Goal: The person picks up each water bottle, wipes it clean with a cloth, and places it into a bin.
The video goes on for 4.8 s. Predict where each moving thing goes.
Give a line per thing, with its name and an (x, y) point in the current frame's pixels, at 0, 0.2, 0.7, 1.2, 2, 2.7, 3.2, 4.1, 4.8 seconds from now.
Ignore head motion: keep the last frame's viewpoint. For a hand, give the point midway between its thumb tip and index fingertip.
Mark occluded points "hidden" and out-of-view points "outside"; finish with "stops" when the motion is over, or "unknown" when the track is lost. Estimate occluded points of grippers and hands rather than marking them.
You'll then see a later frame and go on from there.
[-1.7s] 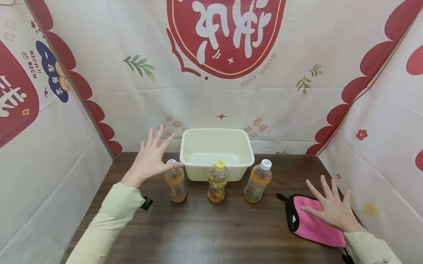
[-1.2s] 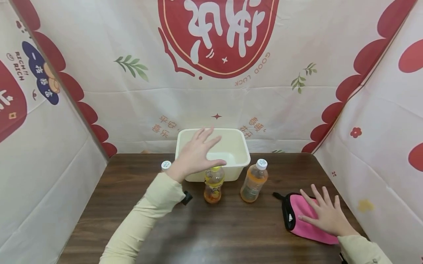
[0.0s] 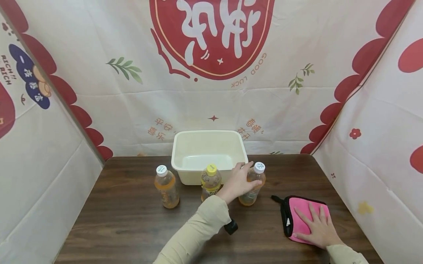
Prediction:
pink cloth with black trim: (307, 219) (306, 219) (305, 218) (308, 219) (310, 216) (284, 181) (269, 184) (266, 205) (271, 183)
right hand: (300, 219) (299, 219) (301, 216) (305, 215) (307, 209) (291, 183) (274, 184) (270, 197) (276, 183)

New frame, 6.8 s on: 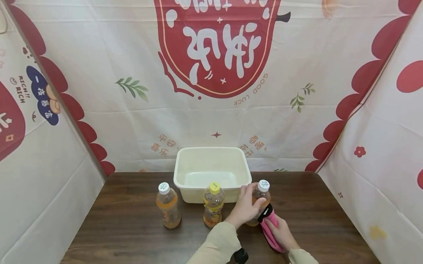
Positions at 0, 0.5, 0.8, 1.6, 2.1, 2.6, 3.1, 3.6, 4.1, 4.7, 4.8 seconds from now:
pink cloth with black trim: (271, 228) (278, 212) (277, 203) (278, 210) (270, 226) (272, 229) (277, 200) (275, 207) (270, 228) (275, 200) (274, 199)
right hand: (271, 219) (281, 208) (281, 200) (279, 209) (271, 220) (274, 219) (281, 199) (278, 208) (270, 220) (278, 196) (278, 197)

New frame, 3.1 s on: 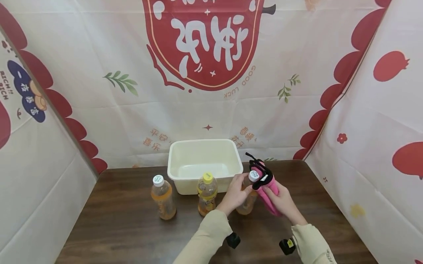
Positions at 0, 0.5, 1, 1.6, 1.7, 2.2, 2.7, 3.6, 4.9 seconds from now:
pink cloth with black trim: (267, 188) (265, 195) (261, 215) (265, 188) (265, 187) (262, 207) (263, 214) (263, 203) (265, 192)
right hand: (271, 187) (269, 195) (261, 207) (268, 184) (268, 185) (265, 201) (263, 204) (266, 199) (269, 191)

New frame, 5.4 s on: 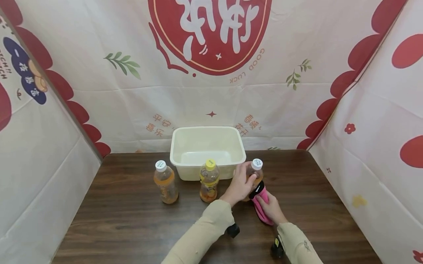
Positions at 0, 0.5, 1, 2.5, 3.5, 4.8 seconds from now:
pink cloth with black trim: (262, 203) (265, 205) (271, 174) (273, 184) (262, 203) (265, 204)
right hand: (263, 195) (268, 197) (276, 173) (274, 180) (262, 193) (265, 196)

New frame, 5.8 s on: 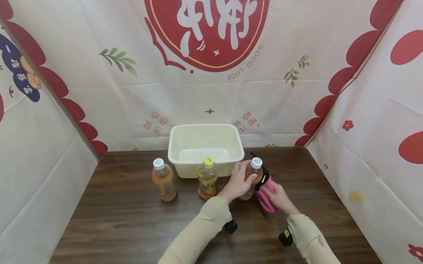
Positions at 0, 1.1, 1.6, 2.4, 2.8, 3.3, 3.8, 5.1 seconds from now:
pink cloth with black trim: (266, 191) (273, 176) (270, 181) (266, 202) (269, 176) (264, 199) (271, 187) (271, 180)
right hand: (268, 187) (277, 176) (272, 180) (266, 193) (271, 175) (266, 193) (273, 184) (272, 177)

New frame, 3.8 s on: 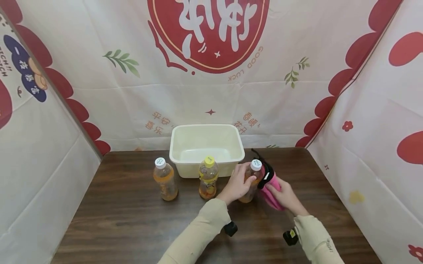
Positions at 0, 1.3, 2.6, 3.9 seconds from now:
pink cloth with black trim: (271, 186) (270, 179) (277, 190) (277, 203)
right hand: (273, 184) (272, 177) (282, 191) (269, 164)

